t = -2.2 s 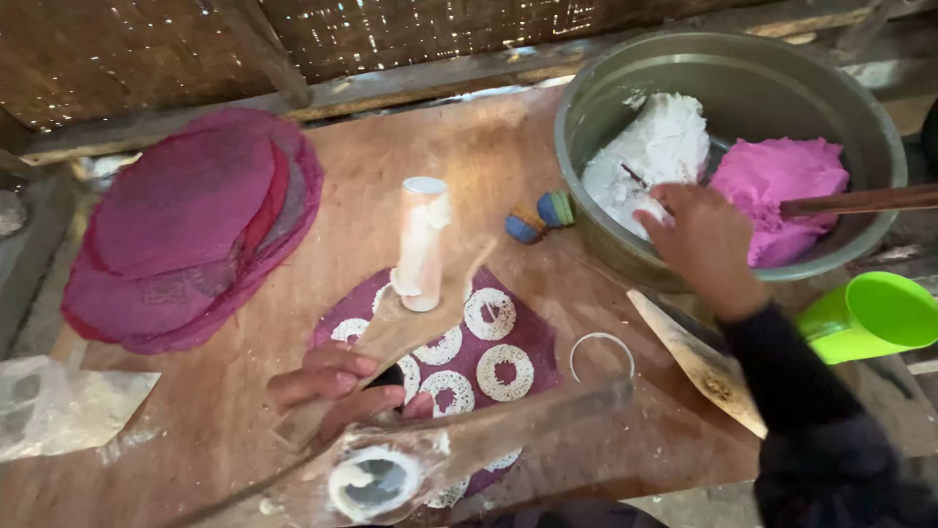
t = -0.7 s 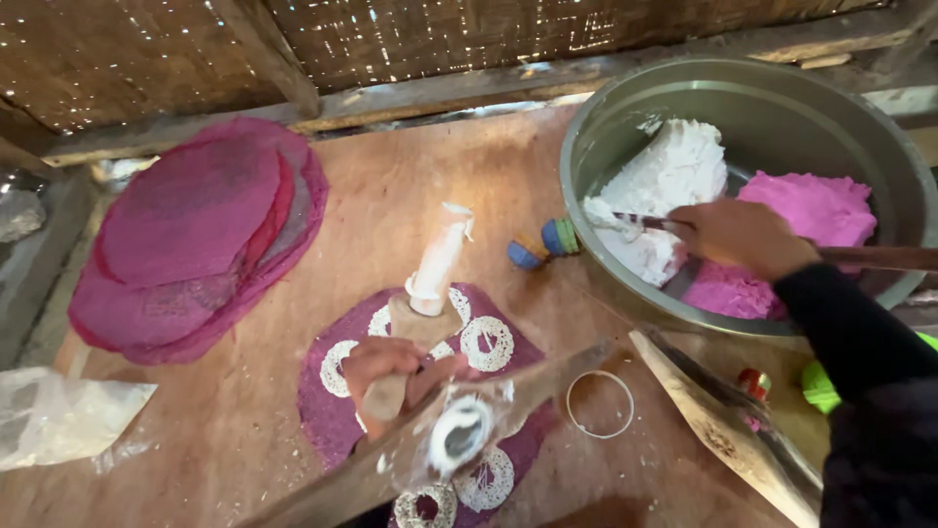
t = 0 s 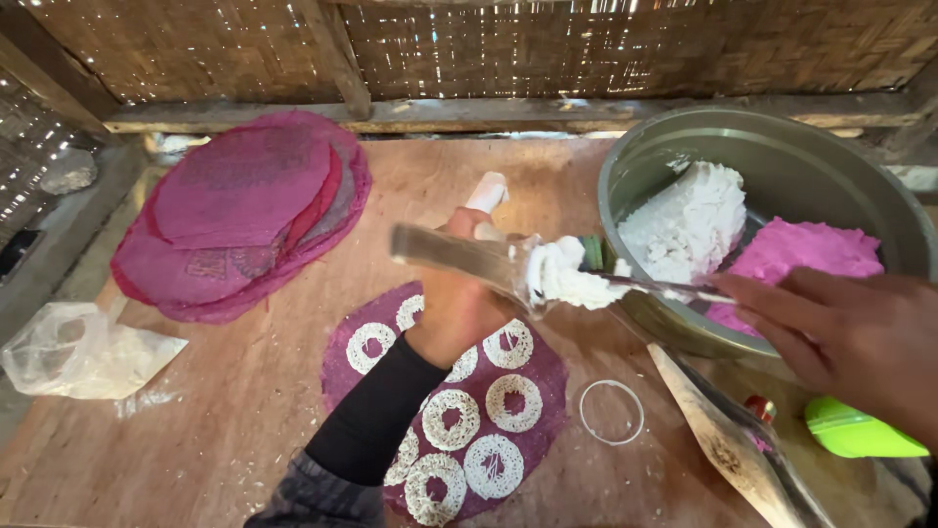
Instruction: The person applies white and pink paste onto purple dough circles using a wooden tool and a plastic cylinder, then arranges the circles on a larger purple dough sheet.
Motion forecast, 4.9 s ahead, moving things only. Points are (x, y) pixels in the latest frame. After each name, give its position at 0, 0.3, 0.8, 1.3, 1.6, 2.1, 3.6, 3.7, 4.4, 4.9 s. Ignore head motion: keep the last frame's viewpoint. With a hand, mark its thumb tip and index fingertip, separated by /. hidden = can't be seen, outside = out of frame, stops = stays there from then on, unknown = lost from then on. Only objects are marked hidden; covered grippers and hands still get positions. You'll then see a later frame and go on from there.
wooden press barrel with black nozzle: (516, 270) (522, 285) (491, 269) (509, 293) (481, 285) (359, 280) (494, 436) (479, 393) (538, 188) (533, 194)
pale wooden plunger with white cylinder: (481, 213) (447, 215) (433, 205) (434, 220) (423, 229) (461, 237) (559, 422) (540, 380) (495, 198) (497, 233)
dark wooden press barrel with red nozzle: (750, 428) (750, 428) (750, 428) (750, 428) (750, 428) (750, 428) (750, 428) (750, 428) (750, 428) (740, 406)
large wooden plunger with pink-stained cylinder: (725, 447) (725, 447) (725, 447) (725, 447) (725, 447) (725, 447) (725, 447) (725, 447) (722, 435) (719, 425)
thin dark wooden spatula: (677, 289) (579, 313) (645, 310) (574, 322) (617, 327) (720, 233) (716, 275) stops
left hand: (534, 267)/(504, 234) (535, 268)/(523, 245) (499, 236)/(451, 235) (518, 269)/(511, 247) (481, 248)/(445, 246) (406, 278)/(394, 242) (513, 457)/(506, 407) (488, 407)/(453, 364) (373, 494)/(358, 472) (460, 425)/(445, 387)
right hand: (750, 318)/(714, 275) (620, 352)/(609, 302) (696, 352)/(695, 322) (617, 374)/(605, 323) (643, 365)/(647, 333) (751, 276)/(759, 289) (580, 497)/(565, 413) (563, 435)/(539, 436) (502, 234)/(537, 188) (706, 455)/(777, 404)

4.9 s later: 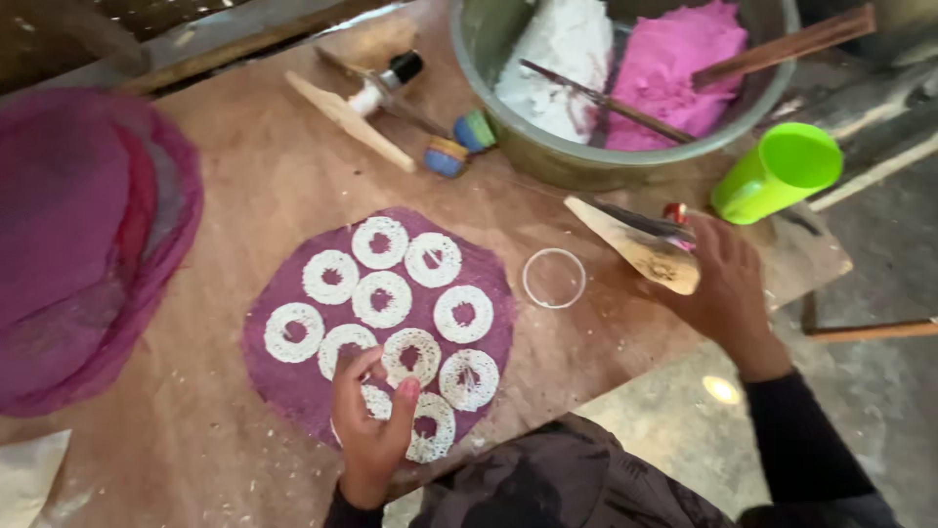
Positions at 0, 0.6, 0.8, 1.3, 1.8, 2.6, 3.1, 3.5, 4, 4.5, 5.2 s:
dark wooden press barrel with red nozzle: (660, 230) (545, 271) (404, 373) (374, 441) (355, 448) (394, 411) (366, 384) (301, 438) (290, 449) (309, 422) (307, 375)
large wooden plunger with pink-stained cylinder: (648, 257) (611, 281) (504, 320) (406, 391) (396, 402) (434, 368) (403, 344) (319, 385) (315, 400) (346, 371) (341, 332)
left hand: (412, 375)/(379, 347) (431, 294)/(368, 241) (197, 366)/(295, 287) (199, 464)/(274, 448) (214, 457)/(274, 459) (387, 414)/(395, 390) (360, 436)/(293, 425) (61, 513)/(164, 466) (122, 498)/(196, 480) (177, 440)/(230, 394) (357, 451)/(308, 429)
right hand: (644, 286)/(690, 214) (644, 350)/(631, 281) (578, 364)/(541, 322) (481, 359)/(507, 360) (454, 375)/(474, 366) (491, 366)/(499, 356) (471, 345)/(473, 344) (384, 336)/(420, 352) (360, 364)/(416, 358) (390, 343)/(414, 336) (385, 320)/(410, 321)

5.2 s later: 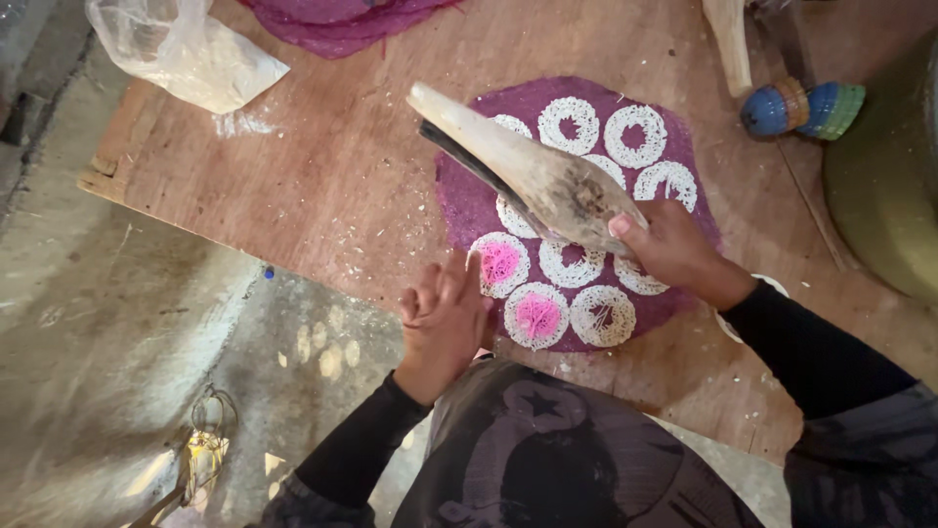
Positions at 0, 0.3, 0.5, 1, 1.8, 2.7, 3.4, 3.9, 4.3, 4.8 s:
dark wooden press barrel with red nozzle: (513, 202) (444, 269) (556, 259) (550, 283) (590, 333) (688, 253) (748, 269) (669, 194) (586, 216) (544, 245)
large wooden plunger with pink-stained cylinder: (569, 194) (490, 229) (625, 300) (691, 277) outside (867, 375) (863, 435) (843, 345) (787, 305) (743, 284)
left hand: (493, 296)/(477, 244) (536, 254)/(534, 205) (581, 297)/(594, 253) (538, 300)/(554, 271) (592, 397)/(625, 341) (769, 328)/(742, 283) (814, 321)/(791, 280) (707, 273)/(711, 255) (642, 290)/(659, 235) (599, 253)/(624, 230)
right hand: (613, 219)/(619, 237) (579, 249)/(595, 220) (693, 71)/(675, 26) (646, 277)/(675, 221) outside (907, 421)/(887, 390) (901, 479)/(888, 378) outside outside outside

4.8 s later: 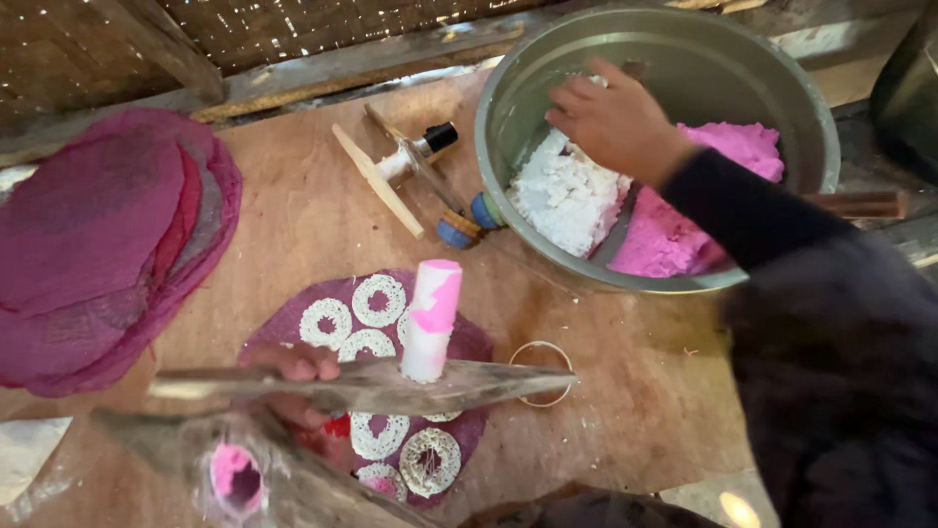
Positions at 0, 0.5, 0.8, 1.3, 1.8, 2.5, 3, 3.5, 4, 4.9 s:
dark wooden press barrel with red nozzle: (234, 472) (411, 469) (408, 470) (410, 455) (448, 404) (484, 283) (446, 293) (396, 271) (408, 265) (273, 409)
large wooden plunger with pink-stained cylinder: (421, 384) (403, 344) (401, 345) (399, 336) (403, 317) (407, 233) (371, 237) (311, 244) (330, 246) (444, 443)
thin dark wooden spatula: (627, 73) (585, 108) stops
broad brown wooden spatula: (853, 205) (752, 199) (725, 178) (771, 216) (749, 253) (643, 339) (595, 387) (601, 363) (547, 384) (753, 245)
left hand: (295, 441)/(303, 413) (449, 422)/(426, 386) (430, 394)/(377, 363) (431, 381)/(381, 345) (447, 359)/(394, 311) (477, 273)/(442, 243) (441, 272)/(418, 250) (416, 263)/(356, 241) (440, 269)/(372, 250) (441, 330)/(432, 292)
right hand: (582, 136)/(571, 122) (768, 202)/(781, 201) (760, 209)/(758, 185) (720, 253)/(714, 239) (759, 250)/(724, 255) (592, 315)/(604, 274) (662, 359)/(673, 321) (651, 344)/(667, 314) (562, 361)/(556, 344) (526, 368)/(511, 344)

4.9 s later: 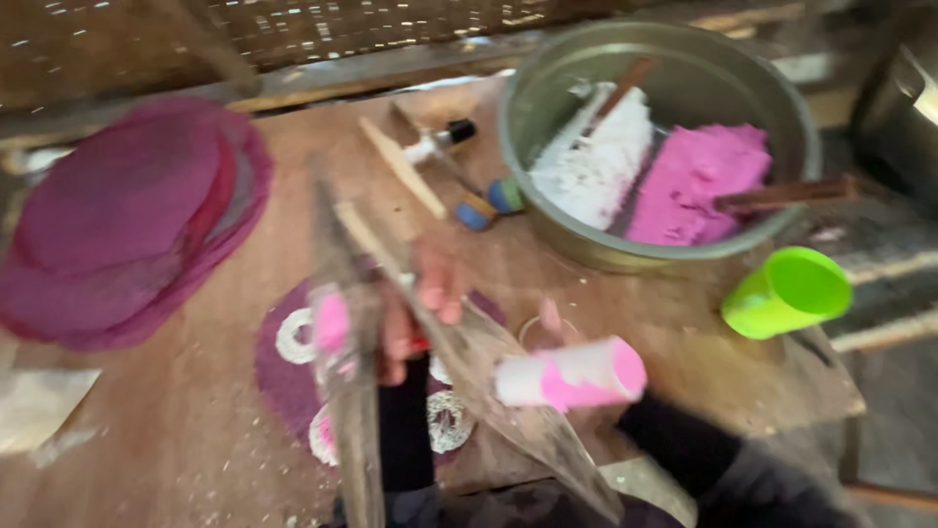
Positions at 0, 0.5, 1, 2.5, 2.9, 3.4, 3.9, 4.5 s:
dark wooden press barrel with red nozzle: (340, 330) (375, 369) (360, 478) (503, 513) (459, 446) (388, 356) (354, 351) (343, 354)
large wooden plunger with pink-stained cylinder: (491, 378) (564, 299) (389, 418) (462, 489) (439, 397) (402, 300) (372, 315) (357, 323)
left hand: (496, 274)/(488, 242) (415, 384)/(385, 342) (398, 471)/(373, 434) outside outside (42, 413)/(152, 401) (195, 302)/(237, 315) (207, 324)/(244, 336)
right hand: (558, 340)/(542, 321) (563, 317)/(519, 301) (417, 484)/(378, 374) outside (406, 376)/(409, 377) (523, 269)/(528, 278) (445, 311)/(456, 327) (417, 318)/(446, 325)

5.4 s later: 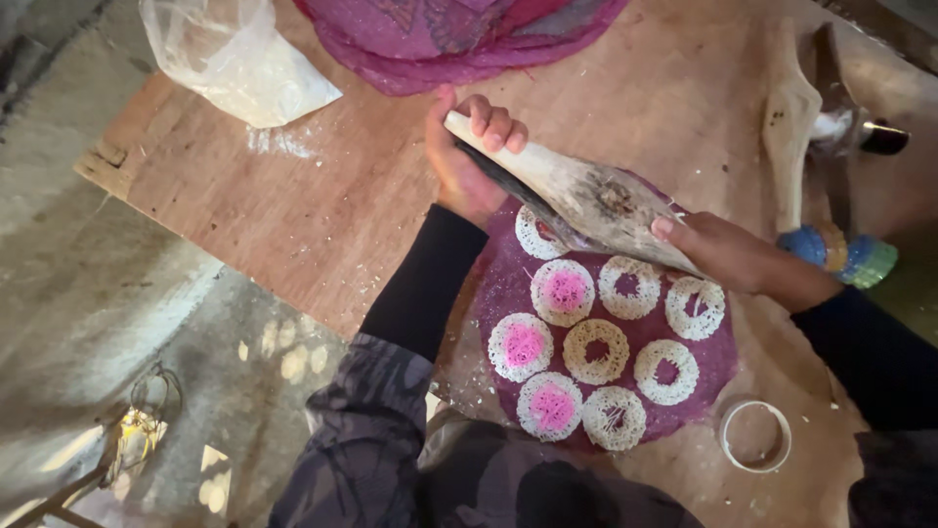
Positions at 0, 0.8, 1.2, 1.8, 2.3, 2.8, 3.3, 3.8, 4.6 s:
dark wooden press barrel with red nozzle: (557, 224) (523, 189) (609, 310) (596, 328) (592, 337) (617, 387) (613, 387) (615, 377) (646, 355)
large wooden plunger with pink-stained cylinder: (598, 198) (587, 193) (667, 301) (648, 331) (658, 339) (669, 390) (667, 395) (674, 390) (703, 372)
left hand: (442, 92)/(472, 134) (428, 74)/(462, 121) (505, 162)/(544, 217) (526, 214)/(549, 258) (498, 221)/(545, 278) (545, 265)/(571, 312) (548, 280)/(570, 318) (637, 378)/(645, 372) (605, 390)/(580, 367)
right hand: (658, 222)/(663, 267) (639, 224)/(641, 234) (729, 317)/(717, 366) (707, 358)/(715, 395) (716, 366)/(700, 362) (726, 412)/(737, 459) (729, 420)/(746, 459) (731, 433)/(727, 458) (756, 431)/(742, 441)

